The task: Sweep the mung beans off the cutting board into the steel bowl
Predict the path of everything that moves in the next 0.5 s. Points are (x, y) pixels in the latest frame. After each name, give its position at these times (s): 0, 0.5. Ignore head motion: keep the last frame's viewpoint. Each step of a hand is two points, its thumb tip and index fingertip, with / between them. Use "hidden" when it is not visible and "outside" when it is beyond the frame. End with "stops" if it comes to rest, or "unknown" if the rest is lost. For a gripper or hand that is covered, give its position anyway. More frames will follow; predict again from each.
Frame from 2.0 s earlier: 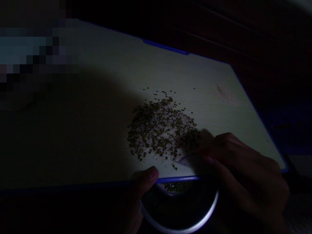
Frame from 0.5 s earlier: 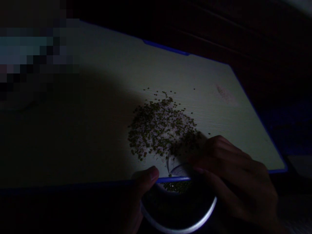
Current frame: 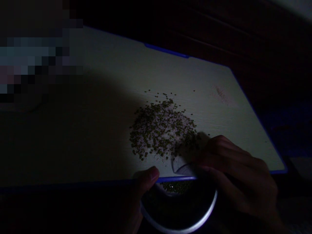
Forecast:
small clear plastic scraper: (184, 165) (215, 128)
right hand: (205, 171)/(196, 167) (232, 128)/(226, 118)

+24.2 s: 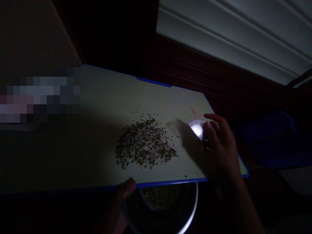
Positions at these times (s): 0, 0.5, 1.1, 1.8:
small clear plastic scraper: (196, 129) (193, 133) (192, 143) (181, 168)
steel bowl: (162, 205) (159, 202) (149, 194) (153, 191)
left hand: (131, 185)/(133, 167) (136, 179)/(136, 168) (128, 171)/(136, 166) (126, 168)/(134, 164)
right hand: (205, 125)/(202, 118) (199, 136)/(199, 128) (199, 142)/(197, 135) (184, 170)/(182, 160)

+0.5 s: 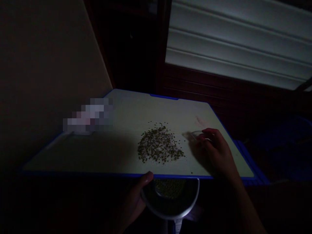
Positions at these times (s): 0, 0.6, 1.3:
small clear plastic scraper: (197, 136) (197, 146) (188, 166)
steel bowl: (171, 195) (162, 188) (165, 187)
left hand: (152, 173)/(151, 167) (146, 167)/(151, 164) (144, 166)/(150, 163)
right hand: (201, 139)/(202, 133) (203, 145)/(202, 139) (190, 168)/(189, 160)

